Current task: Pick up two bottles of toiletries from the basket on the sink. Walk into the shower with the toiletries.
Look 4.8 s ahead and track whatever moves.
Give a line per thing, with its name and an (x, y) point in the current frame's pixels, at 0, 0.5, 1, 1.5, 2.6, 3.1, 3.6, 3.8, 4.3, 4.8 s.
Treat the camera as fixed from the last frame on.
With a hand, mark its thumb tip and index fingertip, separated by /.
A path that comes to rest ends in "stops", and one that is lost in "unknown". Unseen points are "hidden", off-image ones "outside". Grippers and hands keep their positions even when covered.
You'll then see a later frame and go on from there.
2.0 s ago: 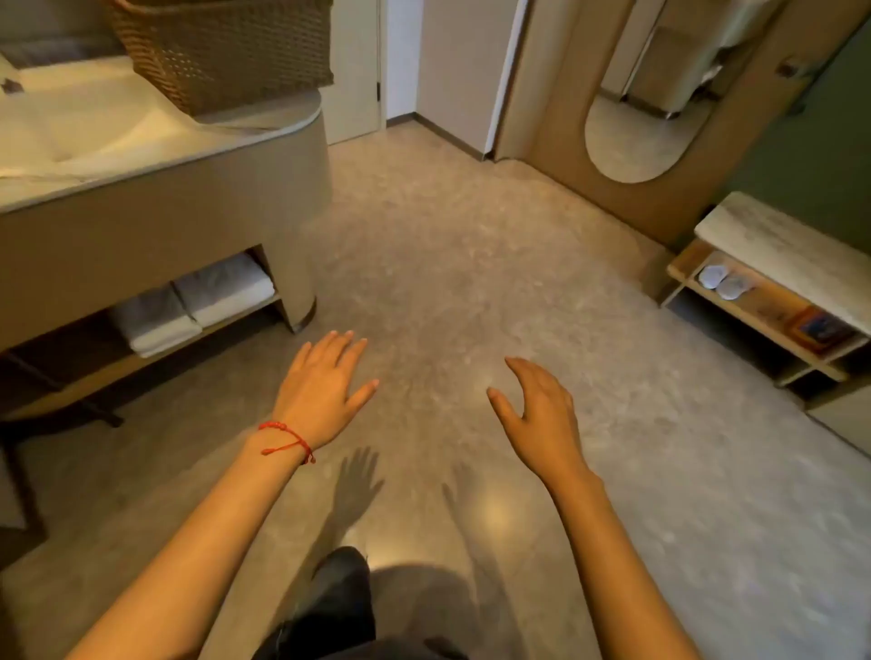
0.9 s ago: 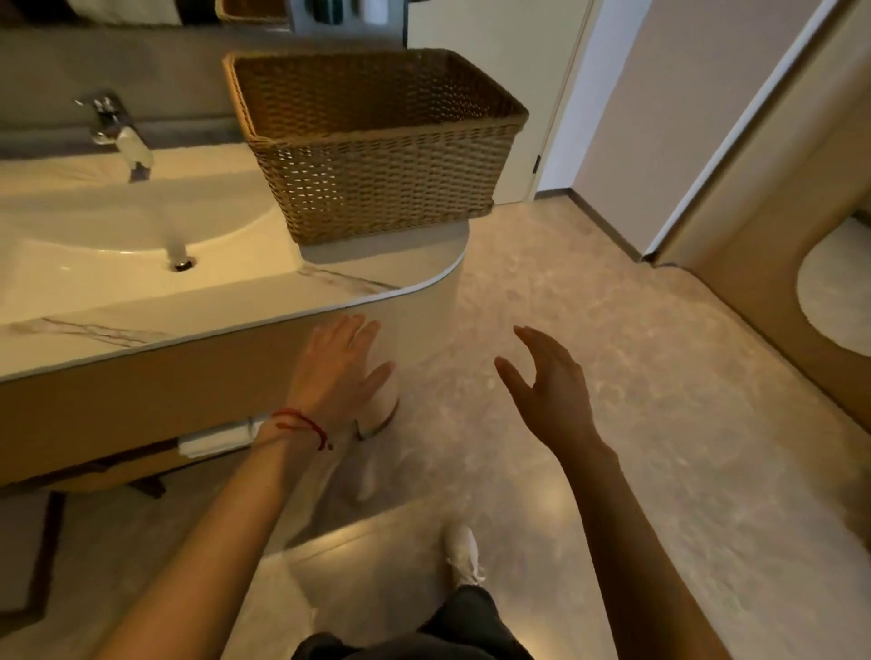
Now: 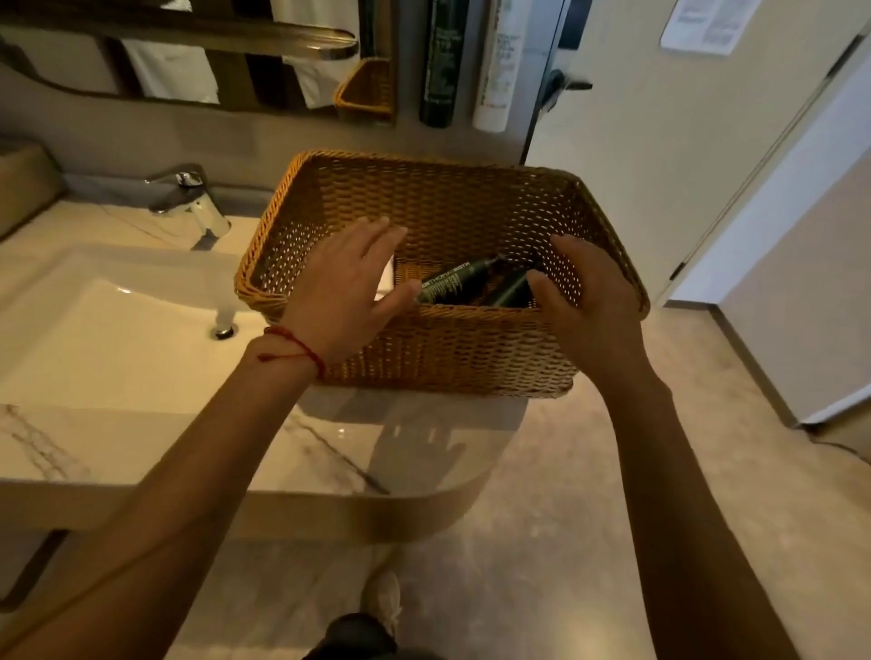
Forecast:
green body cleanser pump bottle: (449, 284) (449, 284) (449, 284) (439, 266) (442, 194) (454, 134) (478, 166) (427, 305) hidden hidden
green shampoo pump bottle: (509, 293) (509, 293) (509, 293) (493, 313) (508, 254) (514, 208) (541, 245) (533, 320) outside hidden
left hand: (415, 285)/(399, 232) (443, 221)/(439, 204) (456, 282)/(442, 280) (452, 278)/(445, 281) (455, 210)/(449, 225) (459, 143)/(462, 161) (454, 150)/(426, 167) (382, 254)/(369, 261) outside unknown
right hand: (534, 272)/(552, 238) (515, 221)/(523, 203) (510, 238)/(508, 239) (514, 264)/(527, 269) (525, 208)/(536, 223) (549, 152)/(548, 168) (558, 158)/(523, 172) (531, 221)/(493, 232) outside unknown

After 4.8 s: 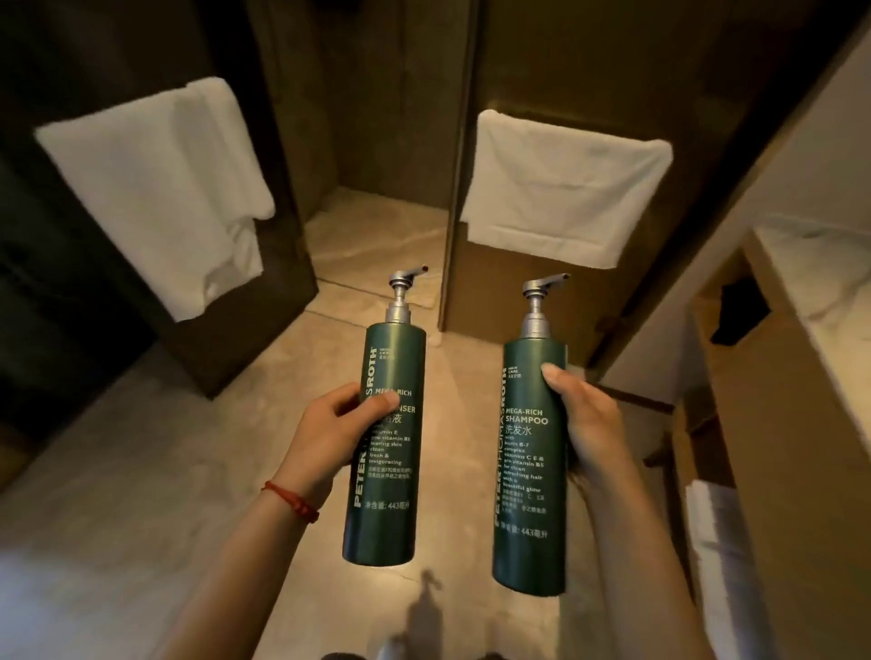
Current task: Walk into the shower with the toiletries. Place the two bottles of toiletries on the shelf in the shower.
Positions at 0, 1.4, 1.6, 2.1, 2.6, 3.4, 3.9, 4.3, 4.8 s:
green body cleanser pump bottle: (386, 435) (306, 171) (311, 137) (352, 87) (375, 65) (365, 37) (344, 27) (321, 15) outside
green shampoo pump bottle: (532, 459) (372, 182) (369, 150) (395, 102) (412, 70) (395, 38) (360, 31) (323, 23) outside
left hand: (400, 404)/(401, 395) (306, 144)/(308, 148) (315, 110)/(314, 123) (357, 64)/(356, 78) (377, 46)/(379, 57) (365, 24)/(366, 26) (339, 13)/(337, 16) (313, 1)/(310, 1) outside
right hand: (534, 370)/(528, 385) (367, 136)/(366, 139) (365, 105)/(366, 118) (394, 65)/(394, 73) (416, 43)/(414, 46) (391, 11)/(391, 15) outside/(346, 1) outside outside

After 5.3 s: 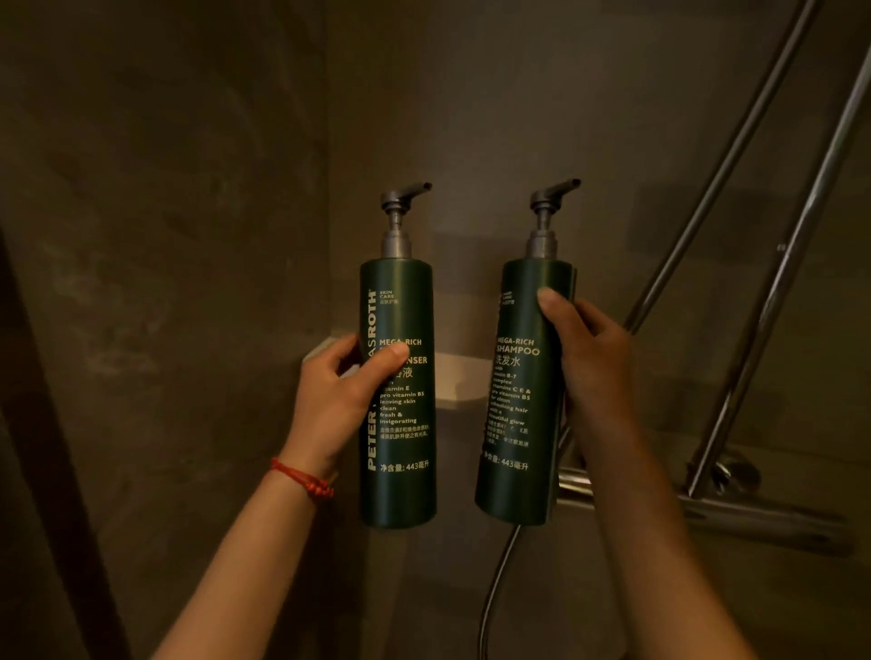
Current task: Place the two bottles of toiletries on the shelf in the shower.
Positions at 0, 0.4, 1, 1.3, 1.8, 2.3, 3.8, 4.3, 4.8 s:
green body cleanser pump bottle: (397, 382) (399, 283) (396, 288) (390, 286) (388, 287) (384, 285) stops
green shampoo pump bottle: (525, 381) (499, 291) (472, 294) (470, 291) (464, 293) stops
left hand: (415, 351)/(402, 338) (411, 261)/(397, 243) (407, 276)/(388, 252) (406, 282)/(374, 250) (397, 327)/(372, 298) (390, 332)/(376, 300) (373, 333)/(377, 306) stops
right hand: (536, 293)/(532, 300) (509, 223)/(510, 221) (471, 246)/(481, 229) (469, 259)/(489, 231) (441, 333)/(481, 303) (440, 339)/(466, 303) stops

